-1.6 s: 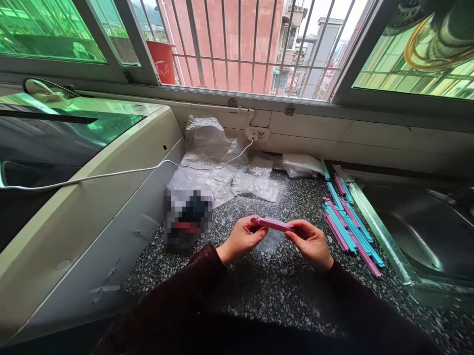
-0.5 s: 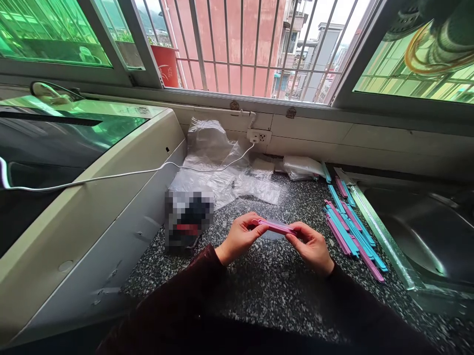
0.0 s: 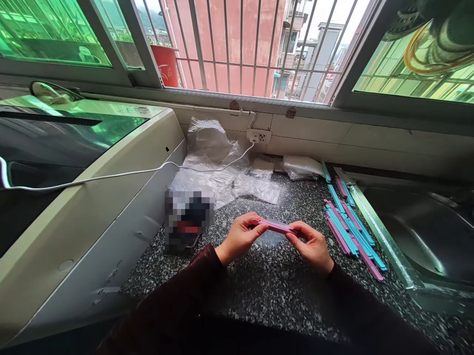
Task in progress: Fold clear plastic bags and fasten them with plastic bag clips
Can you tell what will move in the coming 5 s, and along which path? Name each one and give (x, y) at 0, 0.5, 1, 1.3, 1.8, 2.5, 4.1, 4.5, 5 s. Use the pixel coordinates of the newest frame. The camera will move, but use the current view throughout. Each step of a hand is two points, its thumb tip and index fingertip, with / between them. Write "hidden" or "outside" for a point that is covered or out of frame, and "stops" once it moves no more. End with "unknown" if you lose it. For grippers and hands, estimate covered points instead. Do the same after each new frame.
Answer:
pink bag clip: (274, 226) (277, 223) (282, 220) (272, 224) (271, 221) (309, 171) (313, 167) stops
clear plastic bag: (273, 235) (275, 232) (279, 230) (272, 234) (271, 227) (301, 178) (301, 167) stops
left hand: (270, 224)/(269, 230) (273, 228)/(268, 231) (278, 239)/(270, 241) (271, 225)/(267, 229) (268, 221)/(266, 225) (296, 184)/(295, 187) unknown
right hand: (286, 232)/(286, 232) (290, 231)/(290, 231) (294, 229)/(294, 227) (280, 243)/(281, 235) (284, 235)/(286, 226) (315, 185)/(317, 188) (273, 191)/(274, 191) (277, 189)/(277, 190) (275, 188)/(275, 188)

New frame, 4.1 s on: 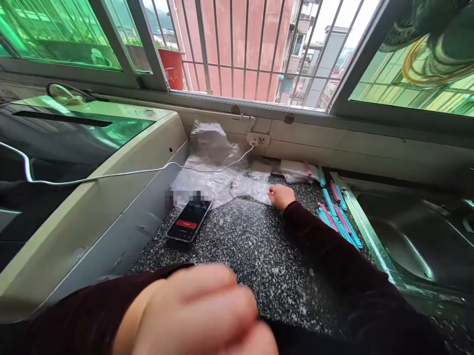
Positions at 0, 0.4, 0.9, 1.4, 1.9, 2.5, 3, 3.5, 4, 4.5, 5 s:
clear plastic bag: (256, 190) (256, 192) (260, 192) (264, 193) (279, 234) (275, 274) (267, 258) (270, 255) (278, 257) (267, 259) (265, 245)
right hand: (269, 193)/(270, 192) (274, 191)/(273, 192) (271, 190)/(271, 190) (274, 190)/(274, 193) (297, 261)/(293, 260) (297, 272)/(289, 268) (294, 265)/(298, 270) (289, 270)/(291, 276) (306, 266)/(305, 258) (290, 240)/(293, 246) (281, 232)/(286, 236)

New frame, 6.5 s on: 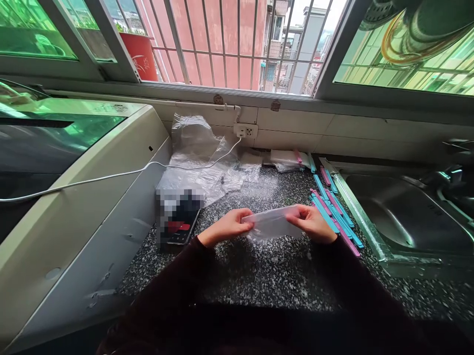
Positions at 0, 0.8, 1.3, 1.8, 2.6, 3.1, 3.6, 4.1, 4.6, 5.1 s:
clear plastic bag: (272, 224) (267, 222) (266, 216) (268, 216) (256, 246) (257, 244) (254, 241) (254, 241) (253, 244) (249, 244)
pink bag clip: (315, 202) (315, 202) (315, 202) (315, 202) (315, 202) (318, 210) (319, 217) (309, 216) (266, 213) (259, 214)
left hand: (255, 228)/(252, 226) (262, 219)/(262, 223) (256, 211)/(254, 211) (256, 213)/(253, 213) (262, 222)/(259, 227) (262, 222)/(257, 228) (262, 221)/(260, 225) (260, 221)/(260, 223) (261, 220)/(261, 221) (256, 209)/(258, 218)
right hand: (285, 217)/(286, 220) (290, 215)/(282, 213) (274, 220)/(277, 221) (278, 217)/(281, 218) (275, 222)/(277, 224) (309, 209)/(308, 210) (325, 226)/(329, 230) (315, 221)/(319, 226) (275, 216)/(277, 218) (270, 225)/(268, 224)

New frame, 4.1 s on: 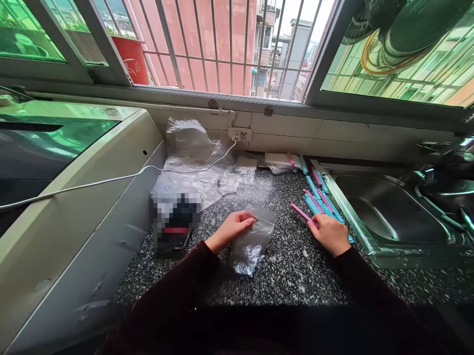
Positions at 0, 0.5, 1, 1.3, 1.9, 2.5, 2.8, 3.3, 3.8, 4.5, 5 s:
clear plastic bag: (252, 242) (251, 245) (247, 245) (245, 244) (248, 241) (250, 238) (252, 244) (250, 241) (251, 238) (259, 233) (261, 221)
pink bag clip: (303, 215) (262, 213) (256, 215) (260, 214) (258, 212) (253, 214) (256, 218) (265, 211) (273, 208) (267, 206) (267, 206)
left hand: (257, 221)/(257, 224) (258, 221)/(258, 222) (253, 210)/(255, 219) (250, 214)/(245, 223) (253, 219)/(253, 222) (251, 210)/(250, 216) (257, 217)/(257, 221) (256, 218)/(256, 219) (255, 216)/(254, 221) (259, 238)/(258, 236) (251, 216)/(245, 216)
right hand: (309, 220)/(313, 225) (271, 217)/(274, 218) (267, 225)/(265, 225) (269, 221)/(269, 224) (268, 221)/(271, 225) (276, 219)/(275, 222) (266, 228)/(268, 229) (277, 219)/(275, 218) (280, 214)/(283, 217) (277, 222)/(281, 226) (277, 218)/(278, 217)

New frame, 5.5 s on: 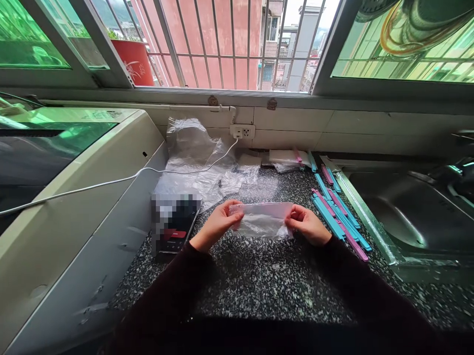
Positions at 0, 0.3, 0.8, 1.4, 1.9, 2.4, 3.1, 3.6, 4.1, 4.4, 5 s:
clear plastic bag: (262, 220) (268, 225) (254, 260) (246, 266) (265, 245) (252, 247) (245, 237) (244, 247) (244, 254) stops
pink bag clip: (268, 209) (268, 209) (268, 209) (268, 209) (268, 209) (273, 212) (276, 212) (259, 219) (260, 227) (256, 226) (254, 223)
left hand: (247, 214)/(245, 210) (244, 224)/(244, 230) (271, 241)/(264, 247) (266, 228)/(262, 238) (270, 243)/(260, 254) (258, 226)/(259, 230) (252, 217)/(252, 218) (256, 227)/(259, 225) (256, 216)/(253, 228) (250, 211)/(246, 230) (243, 206)/(254, 226)
right hand: (283, 221)/(289, 218) (292, 218)/(295, 217) (275, 230)/(271, 226) (263, 236)/(269, 238) (279, 216)/(281, 219) (282, 212)/(281, 213) (283, 216)/(288, 218) (269, 228)/(271, 227) (268, 231)/(270, 231) (269, 231)/(269, 233) (272, 230)/(267, 226)

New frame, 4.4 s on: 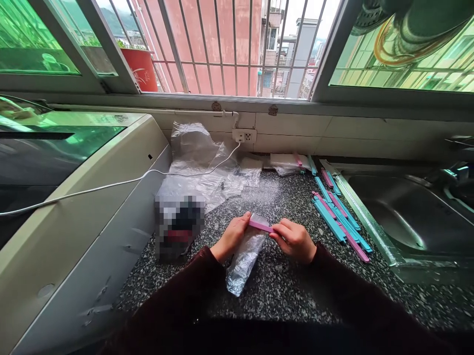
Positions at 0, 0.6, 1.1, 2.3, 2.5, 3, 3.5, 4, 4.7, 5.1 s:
clear plastic bag: (246, 255) (247, 257) (245, 247) (252, 246) (253, 248) (249, 249) (250, 245) (252, 246) (251, 249) (252, 251)
pink bag clip: (261, 227) (260, 224) (283, 222) (283, 217) (280, 223) (276, 225) (272, 221) (274, 220) (257, 221) (258, 224)
left hand: (255, 212)/(250, 231) (247, 207)/(258, 228) (249, 207)/(256, 220) (260, 219)/(261, 222) (262, 221)/(264, 225) (260, 219)/(263, 223) (257, 217)/(257, 221) (258, 217)/(260, 222) (262, 222)/(262, 226) (265, 227)/(264, 232)
right hand: (272, 233)/(272, 235) (276, 231)/(271, 228) (285, 224)/(286, 223) (282, 220)/(282, 221) (279, 226)/(278, 223) (277, 228)/(275, 226) (280, 227)/(280, 224) (281, 225)/(280, 220) (277, 229)/(275, 225) (275, 228)/(273, 218)

